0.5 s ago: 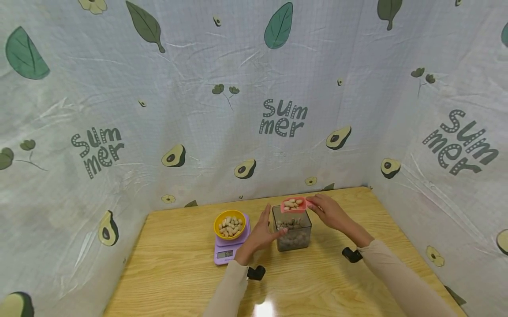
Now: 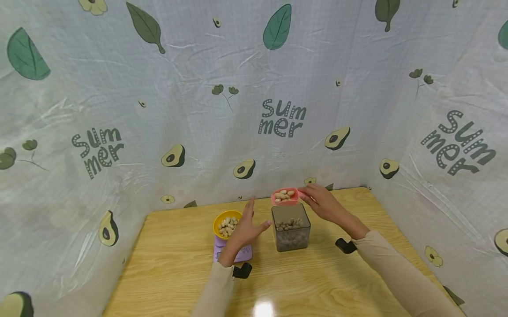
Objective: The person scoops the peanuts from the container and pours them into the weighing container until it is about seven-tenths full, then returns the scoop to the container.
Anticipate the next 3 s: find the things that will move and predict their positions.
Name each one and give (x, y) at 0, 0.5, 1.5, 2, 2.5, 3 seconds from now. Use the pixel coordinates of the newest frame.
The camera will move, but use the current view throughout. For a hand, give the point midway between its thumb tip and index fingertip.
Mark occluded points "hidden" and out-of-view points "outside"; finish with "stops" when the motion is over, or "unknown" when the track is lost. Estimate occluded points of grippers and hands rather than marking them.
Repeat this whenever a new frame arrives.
pink plastic scoop: (285, 196) (269, 195) (240, 211) (236, 218) (240, 212) (252, 204)
left hand: (259, 208) (232, 205) (221, 224) stops
right hand: (295, 195) (278, 193) (247, 208) (241, 212) (245, 207) (258, 200)

